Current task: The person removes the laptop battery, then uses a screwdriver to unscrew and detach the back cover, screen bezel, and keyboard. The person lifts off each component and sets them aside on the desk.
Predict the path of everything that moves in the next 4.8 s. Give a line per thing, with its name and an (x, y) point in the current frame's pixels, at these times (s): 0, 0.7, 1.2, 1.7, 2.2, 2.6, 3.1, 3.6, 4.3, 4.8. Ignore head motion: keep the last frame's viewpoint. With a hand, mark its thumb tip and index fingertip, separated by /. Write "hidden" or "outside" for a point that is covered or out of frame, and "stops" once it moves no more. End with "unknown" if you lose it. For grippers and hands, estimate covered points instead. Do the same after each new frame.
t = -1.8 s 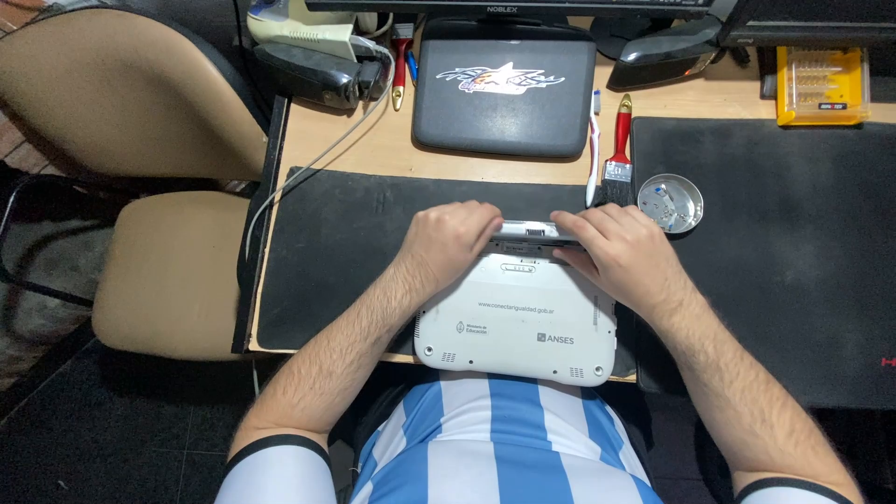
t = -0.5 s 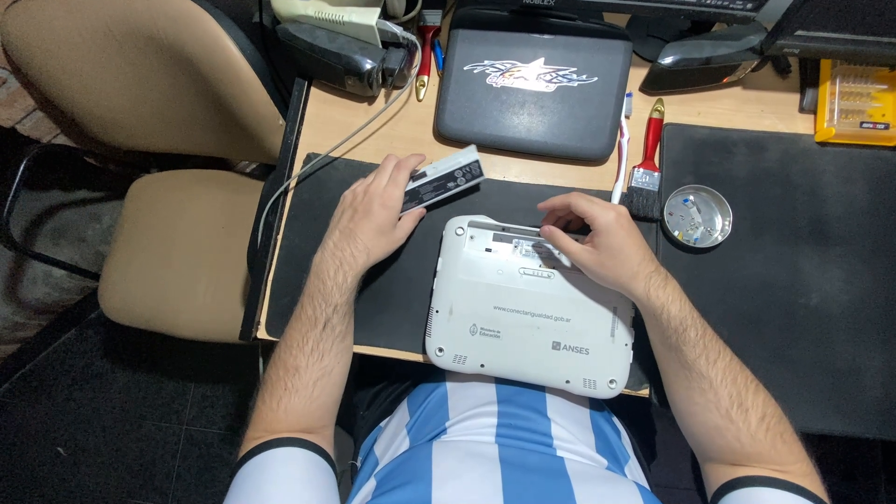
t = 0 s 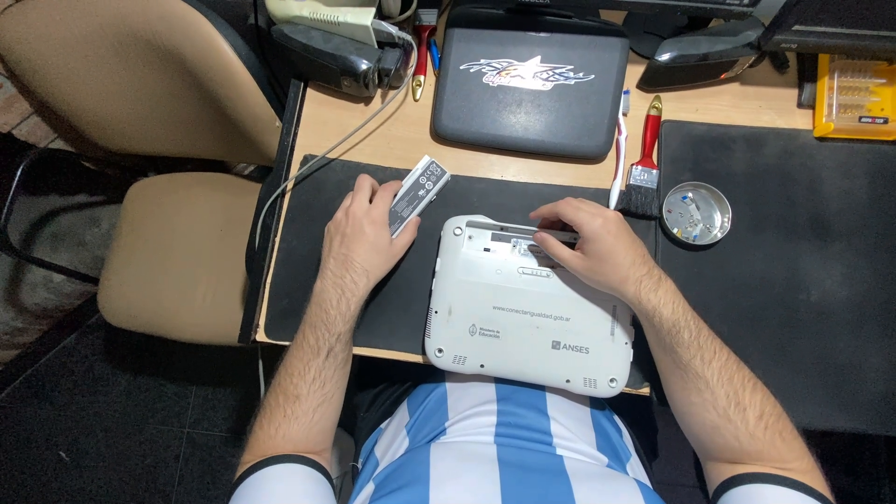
white netbook laptop: (529, 305) (529, 305) (529, 305) (532, 308) (542, 318) (550, 328) (547, 330) (534, 295) (543, 288) (553, 286)
white laptop battery with black label: (406, 204) (326, 208) (296, 195) (292, 238) stops
orange-red screwdriver: hidden (701, 324) (689, 306) (678, 290) (669, 289) (688, 292) (687, 287) (662, 306) (687, 305) (687, 307)
left hand: (412, 220)/(397, 188) (336, 222)/(331, 190) (319, 227)/(328, 210) (488, 237)/(474, 211) (470, 203)/(489, 234) (439, 203)/(494, 241) (504, 257)/(496, 234) (486, 225)/(468, 198) (476, 217)/(461, 201) (475, 221)/(458, 214)
right hand: (538, 235)/(533, 216) (545, 231)/(536, 224) (641, 269)/(627, 255) (686, 284)/(689, 283) (697, 267)/(682, 272) (707, 278)/(686, 283) (698, 279)/(680, 283) (679, 276)/(674, 283) (659, 291)/(685, 301) (659, 284)/(690, 303)

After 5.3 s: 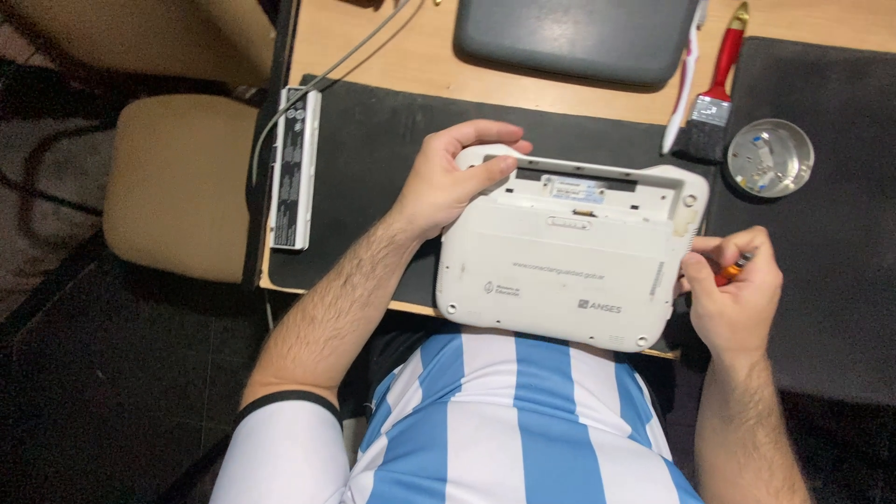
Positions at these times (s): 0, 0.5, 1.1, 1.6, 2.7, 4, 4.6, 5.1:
white netbook laptop: (567, 249) (557, 267) (557, 261) (554, 264) (554, 263) (555, 266) (555, 261) (559, 256)
orange-red screwdriver: (732, 270) (715, 246) (692, 215) (681, 218) (676, 227) (556, 205) (730, 197) (695, 257)
left hand: (516, 165)/(520, 135) (514, 174)/(525, 164) (503, 186)/(513, 177) (504, 172)/(518, 154) (493, 172)/(527, 165) (487, 173)/(516, 158) (499, 174)/(489, 153) (482, 185)/(469, 159)
right hand: (691, 251)/(726, 266) (676, 226)/(657, 200) (676, 209)/(684, 202) (649, 228)/(679, 205) (652, 226)/(684, 212) (534, 209)/(549, 200) (704, 196)/(709, 168) (638, 261)/(679, 257)

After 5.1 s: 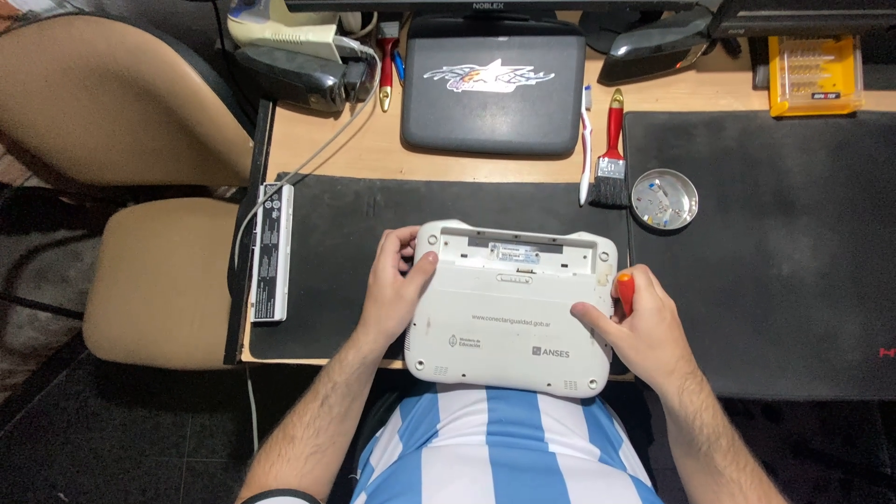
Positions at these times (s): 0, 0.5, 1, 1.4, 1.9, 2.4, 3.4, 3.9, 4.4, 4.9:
white netbook laptop: (512, 308) (472, 277) (595, 282) (620, 313) (522, 321) (516, 318) (521, 256) (513, 338) (506, 371) (509, 370)
orange-red screwdriver: (626, 294) (565, 272) (667, 266) (672, 291) (678, 315) (677, 309) (656, 277) (654, 292) (616, 313) (626, 210)
left hand: (436, 255)/(424, 235) (393, 281)/(398, 211) (548, 326)/(567, 259) (528, 317)/(524, 261) (451, 373)/(475, 328) (421, 411)/(456, 316) (422, 205)/(443, 192) (415, 270)/(435, 274) (421, 315)/(409, 316) (482, 229)/(470, 225)
right hand: (581, 303)/(615, 296) (537, 275)/(557, 272) (664, 273)/(627, 263) (700, 317)/(699, 311) (628, 324)/(664, 321) (633, 306)/(650, 316) (618, 275)/(637, 281) (614, 290)/(635, 294) (594, 326)/(603, 323) (606, 212)/(617, 203)

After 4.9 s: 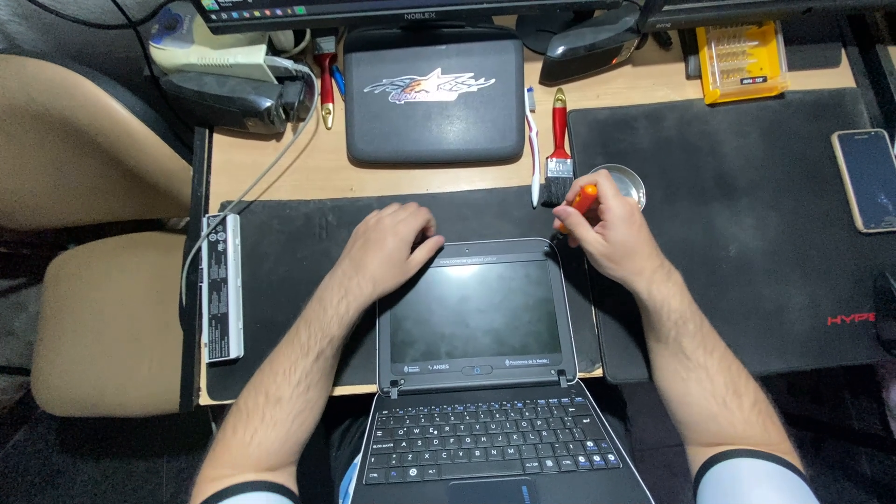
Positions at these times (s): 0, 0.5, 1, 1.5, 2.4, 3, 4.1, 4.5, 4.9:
orange-red screwdriver: (577, 207) (577, 216) (573, 230) (571, 224) (567, 222) (574, 227) (564, 223) (563, 216) (619, 192)
left hand: (438, 240)/(426, 237) (437, 235)/(432, 238) (440, 236)/(433, 240) (440, 236)/(432, 241) (441, 236)/(433, 240) (430, 219)/(427, 228) stops
right hand: (559, 211)/(568, 201) (556, 219)/(575, 202) (566, 227)/(553, 219) (572, 217)/(575, 207) (583, 206)/(556, 193) (571, 223)/(579, 208) (567, 216)/(554, 206) (560, 220)/(544, 191) (622, 180)/(619, 168)

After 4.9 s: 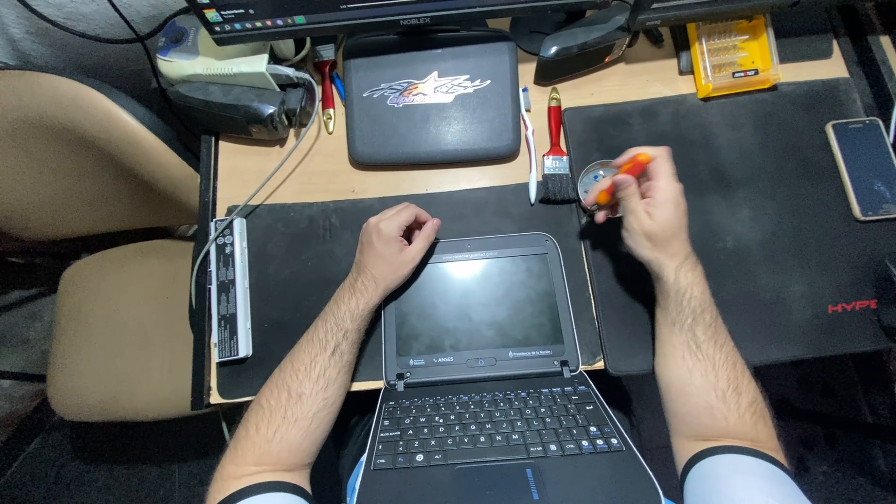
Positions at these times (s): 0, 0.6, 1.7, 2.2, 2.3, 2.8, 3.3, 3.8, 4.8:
orange-red screwdriver: (617, 183) (643, 163) (430, 218) (395, 223) (395, 222) (391, 229) (389, 230) stops
left hand: (434, 220)/(430, 228) (414, 224)/(410, 229) (384, 258)/(397, 250) stops
right hand: (619, 171)/(617, 160) (629, 167)/(631, 172) (420, 242)/(412, 180) (393, 233)/(389, 203) (392, 233)/(389, 203) (391, 243)/(380, 214) (381, 234)/(364, 219) (385, 229)/(366, 216) (374, 236)/(374, 217)

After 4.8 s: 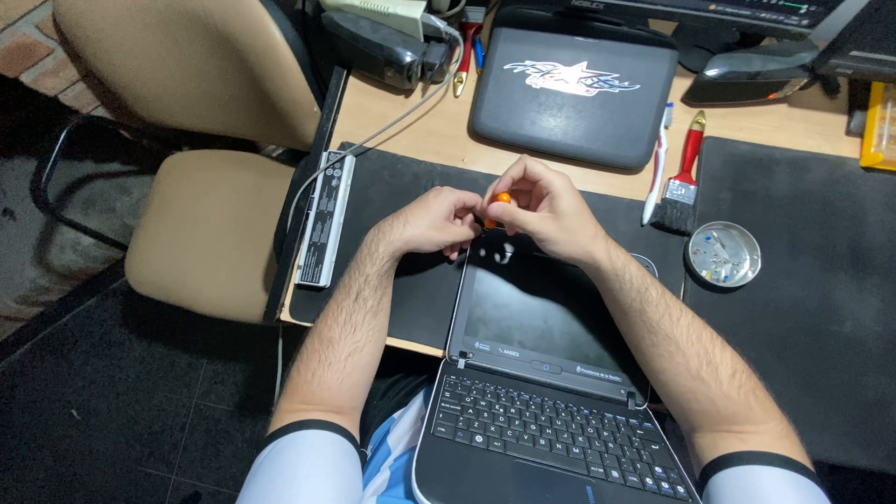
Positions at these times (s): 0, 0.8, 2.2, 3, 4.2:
orange-red screwdriver: (497, 210) (494, 209) (499, 211) (503, 208) (590, 236)
right hand: (487, 209)/(493, 190) (499, 198)/(482, 196) (500, 207)/(498, 183) (493, 209)/(493, 196) (560, 244)/(566, 236)

